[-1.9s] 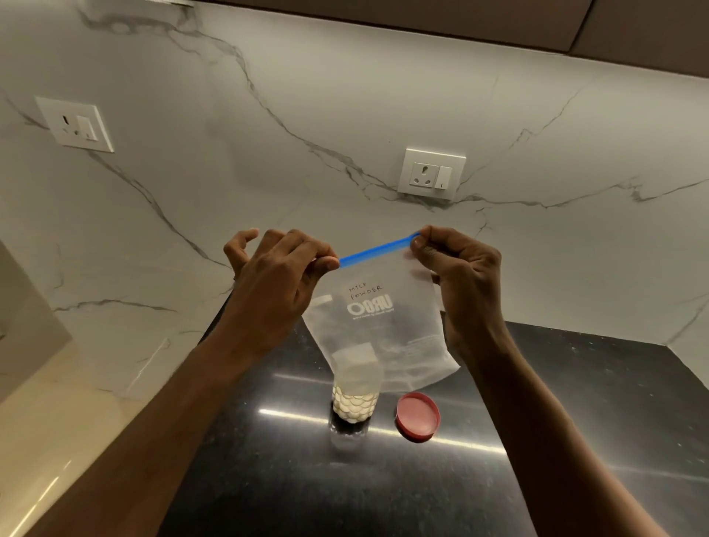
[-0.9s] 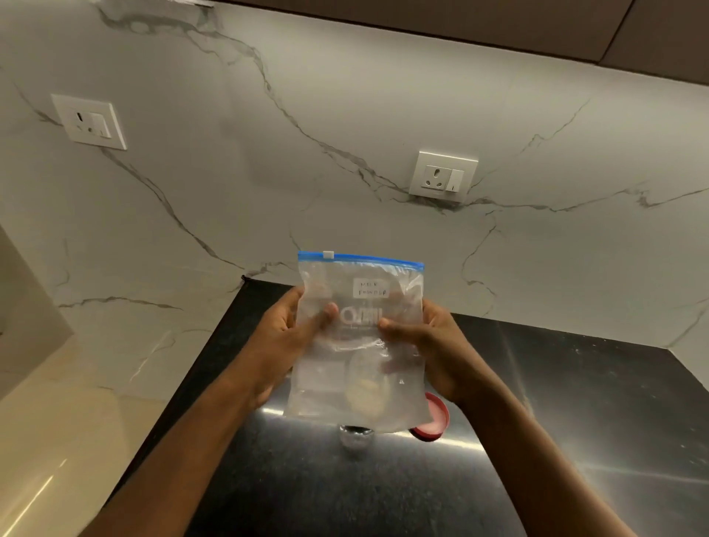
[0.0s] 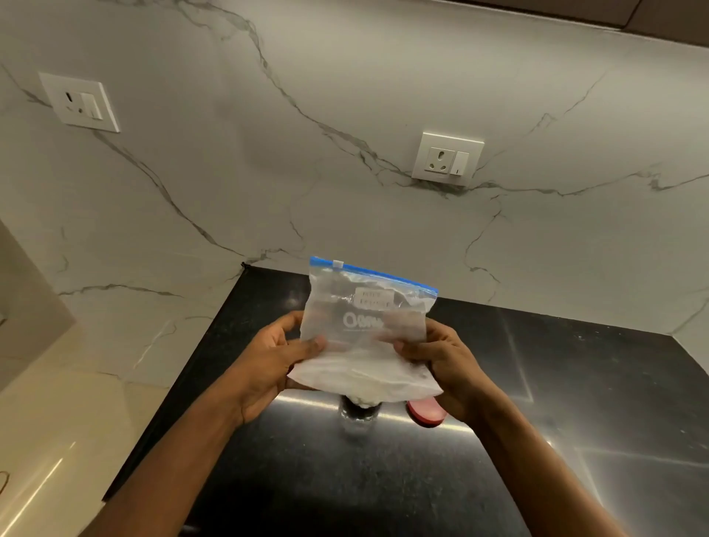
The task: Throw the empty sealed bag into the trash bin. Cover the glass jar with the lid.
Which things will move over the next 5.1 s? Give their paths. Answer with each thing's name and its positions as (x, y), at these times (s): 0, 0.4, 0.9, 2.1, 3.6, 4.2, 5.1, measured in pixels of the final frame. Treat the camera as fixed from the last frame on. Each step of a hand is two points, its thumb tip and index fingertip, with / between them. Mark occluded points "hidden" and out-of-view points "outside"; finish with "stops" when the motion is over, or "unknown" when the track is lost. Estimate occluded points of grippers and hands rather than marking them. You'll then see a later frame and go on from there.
clear zip bag with blue seal: (367, 335) (364, 318) (359, 323) (264, 365) (137, 534) (148, 534) (148, 534)
left hand: (325, 342)/(324, 319) (324, 368)/(338, 327) (349, 331)/(341, 313) (247, 357)/(248, 334) outside outside (59, 525)/(69, 513)
right hand: (397, 348)/(386, 321) (415, 338)/(399, 329) (369, 321)/(367, 307) (258, 372)/(250, 343) outside outside (130, 489)/(121, 511)

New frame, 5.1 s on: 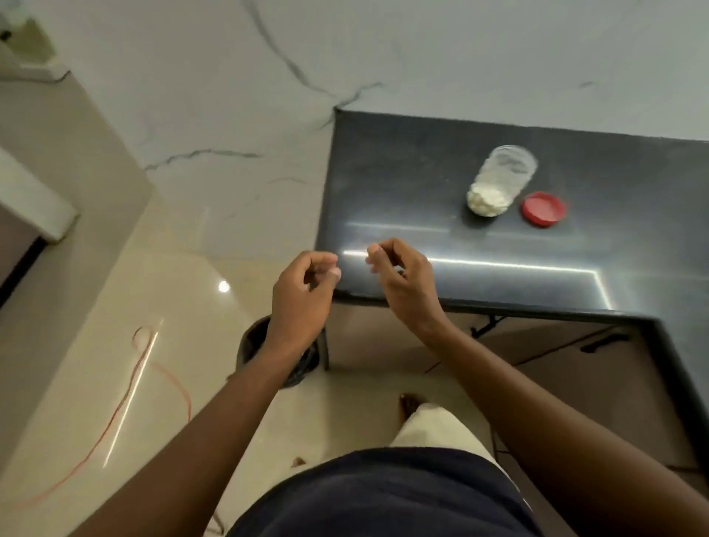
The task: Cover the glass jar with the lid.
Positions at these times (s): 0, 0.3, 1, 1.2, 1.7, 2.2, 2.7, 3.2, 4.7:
red jar lid: (543, 208) (543, 208) (537, 205) (559, 170) (518, 149) (516, 158) (508, 164) stops
textured glass jar with white powder: (501, 182) (501, 182) (496, 184) (496, 182) (493, 190) stops
left hand: (334, 270)/(337, 262) (465, 238)/(458, 220) (531, 201)/(479, 160) (531, 195)/(491, 158) (522, 200)/(492, 175) (525, 199)/(492, 175) (528, 199)/(494, 173) (527, 198)/(494, 168) (533, 195)/(496, 168)
right hand: (376, 245)/(372, 260) (515, 213)/(504, 225) (535, 213)/(530, 189) (550, 166)/(549, 151) (513, 169)/(539, 155) (511, 179)/(535, 173) (517, 184)/(488, 148) stops

